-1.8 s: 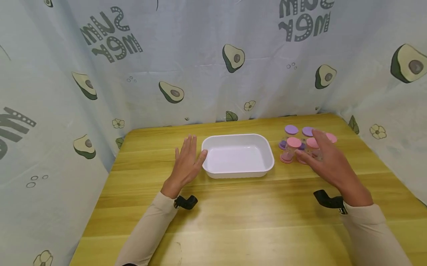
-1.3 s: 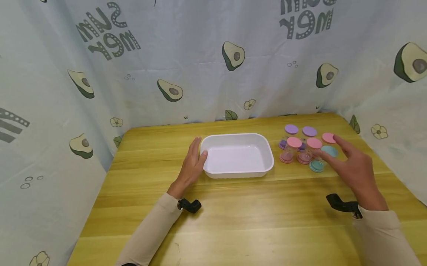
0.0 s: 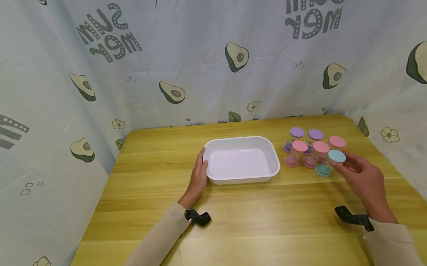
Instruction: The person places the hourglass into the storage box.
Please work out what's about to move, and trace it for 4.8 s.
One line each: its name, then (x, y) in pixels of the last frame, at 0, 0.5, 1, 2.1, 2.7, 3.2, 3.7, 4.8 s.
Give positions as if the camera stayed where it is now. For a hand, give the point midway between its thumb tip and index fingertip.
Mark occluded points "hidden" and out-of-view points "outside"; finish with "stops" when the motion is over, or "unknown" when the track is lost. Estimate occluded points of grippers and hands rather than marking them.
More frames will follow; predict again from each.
teal hourglass: (330, 163) (330, 163) (331, 160) (311, 151) (296, 147) (280, 149) (264, 150) (240, 154)
right hand: (350, 159) (348, 159) (349, 155) (327, 144) (311, 140) (293, 141) (276, 142) (249, 146)

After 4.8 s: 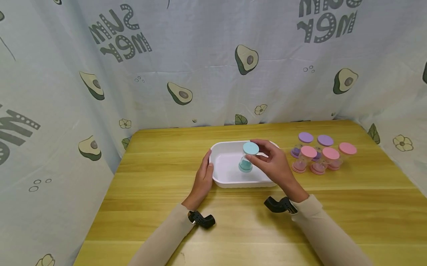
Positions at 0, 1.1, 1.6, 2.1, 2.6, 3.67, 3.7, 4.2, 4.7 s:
teal hourglass: (248, 157) (231, 160) (229, 163) (228, 166) (226, 169) stops
right hand: (257, 150) (239, 155) (236, 157) (235, 161) stops

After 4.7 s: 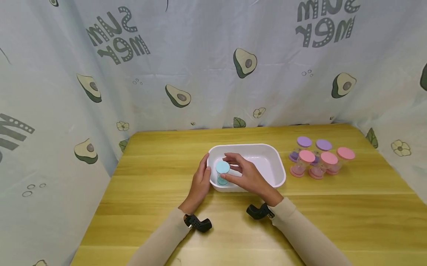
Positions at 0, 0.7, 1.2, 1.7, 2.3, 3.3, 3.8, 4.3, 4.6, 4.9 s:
right hand: (231, 167) (230, 166) (235, 161) (250, 153) (269, 149) (303, 148) (316, 147) (317, 149) (316, 150) (315, 151)

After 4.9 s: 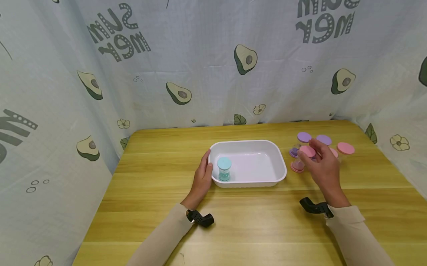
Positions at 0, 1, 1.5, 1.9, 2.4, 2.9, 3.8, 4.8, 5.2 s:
pink hourglass: (302, 159) (301, 159) (300, 159) (300, 156) (299, 153) (298, 149) (285, 150) (266, 155) (261, 155)
right hand: (315, 146) (313, 149) (313, 149) (314, 146) (314, 144) (311, 141) (297, 142) (278, 146) (271, 148)

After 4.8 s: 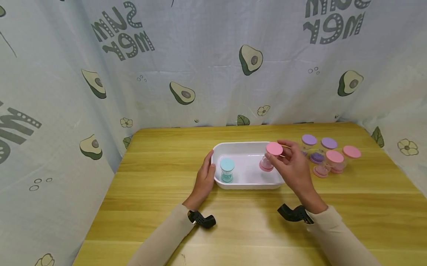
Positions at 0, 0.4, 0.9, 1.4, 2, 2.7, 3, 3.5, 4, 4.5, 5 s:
pink hourglass: (270, 157) (265, 158) (259, 160) (256, 163) (253, 166) (252, 168) stops
right hand: (282, 149) (276, 150) (268, 153) (265, 156) (262, 159) (260, 162) stops

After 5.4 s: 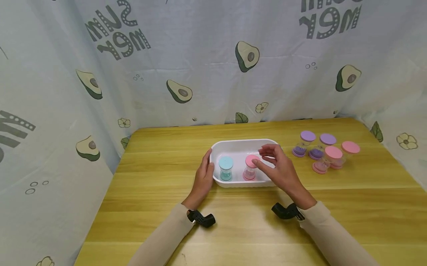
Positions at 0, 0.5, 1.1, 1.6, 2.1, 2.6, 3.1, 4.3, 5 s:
right hand: (267, 155) (280, 148) (295, 144) (308, 146) (321, 145) (334, 145) (344, 146) (348, 150) (346, 153)

